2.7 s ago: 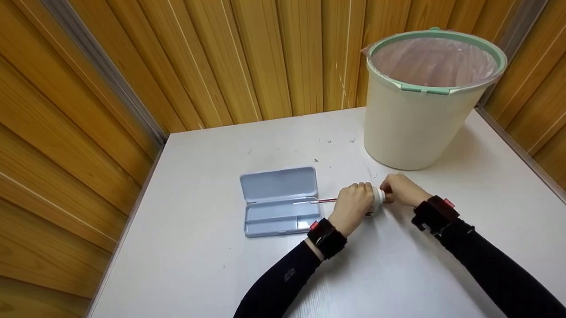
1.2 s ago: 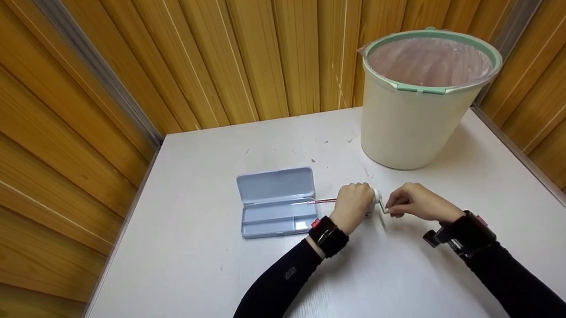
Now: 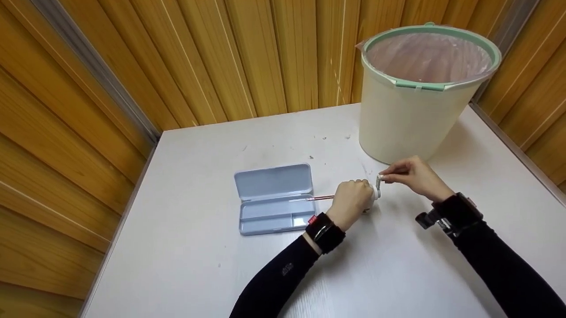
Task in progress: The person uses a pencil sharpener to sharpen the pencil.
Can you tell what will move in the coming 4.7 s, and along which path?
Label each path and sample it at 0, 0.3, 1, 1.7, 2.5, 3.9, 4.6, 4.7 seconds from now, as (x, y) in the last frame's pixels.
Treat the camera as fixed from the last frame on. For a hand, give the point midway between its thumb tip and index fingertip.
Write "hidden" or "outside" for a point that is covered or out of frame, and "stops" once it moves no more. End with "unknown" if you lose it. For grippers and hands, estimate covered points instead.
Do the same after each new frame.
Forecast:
right hand: (386, 182) (384, 178) (380, 186) (382, 193) (385, 208) (392, 215) (392, 209) (391, 208)

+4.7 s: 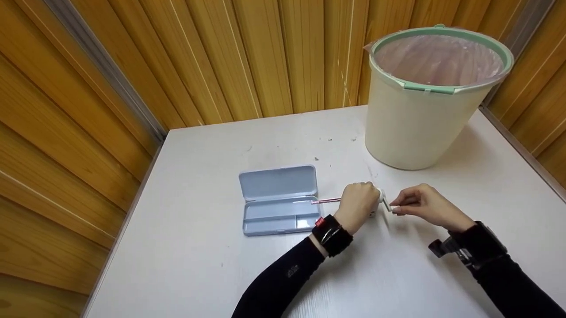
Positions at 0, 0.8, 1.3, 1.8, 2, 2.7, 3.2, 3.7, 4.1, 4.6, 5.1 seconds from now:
right hand: (397, 213) (395, 188) (391, 182) (388, 184) (386, 189) (389, 203) (388, 209) (394, 219) (396, 221) (399, 218) (397, 209)

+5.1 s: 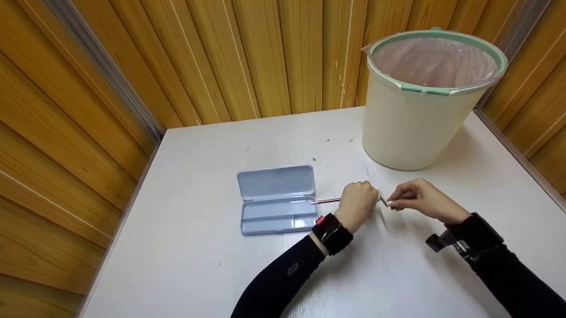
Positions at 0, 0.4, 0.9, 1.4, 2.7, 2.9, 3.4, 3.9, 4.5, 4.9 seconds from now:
right hand: (394, 208) (393, 196) (390, 183) (387, 179) (386, 180) (384, 182) (385, 196) (388, 203) (388, 213) (390, 217)

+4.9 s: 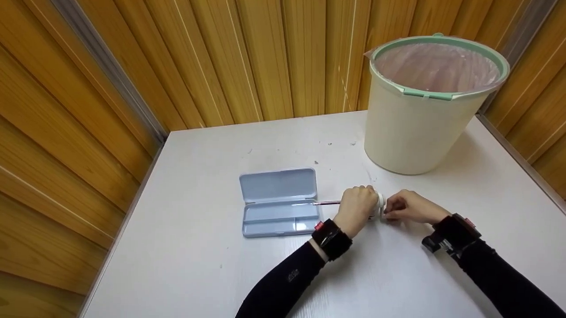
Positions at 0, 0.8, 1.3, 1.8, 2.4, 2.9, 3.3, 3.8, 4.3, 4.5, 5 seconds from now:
right hand: (392, 221) (397, 222) (398, 213) (398, 204) (393, 188) (392, 187) (392, 187) (390, 184) stops

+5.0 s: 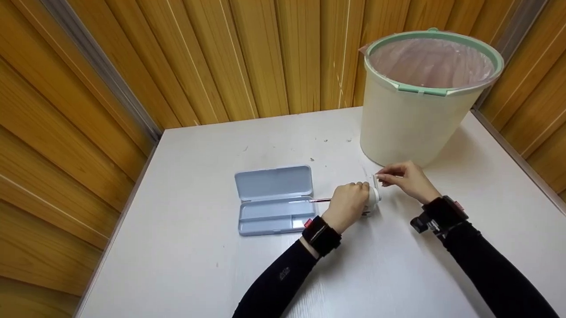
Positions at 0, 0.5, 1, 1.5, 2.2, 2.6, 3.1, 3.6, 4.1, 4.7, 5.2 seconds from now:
right hand: (382, 179) (381, 181) (379, 186) (380, 192) (383, 202) (386, 208) (385, 213) (389, 220) (394, 217) (392, 195) (386, 182)

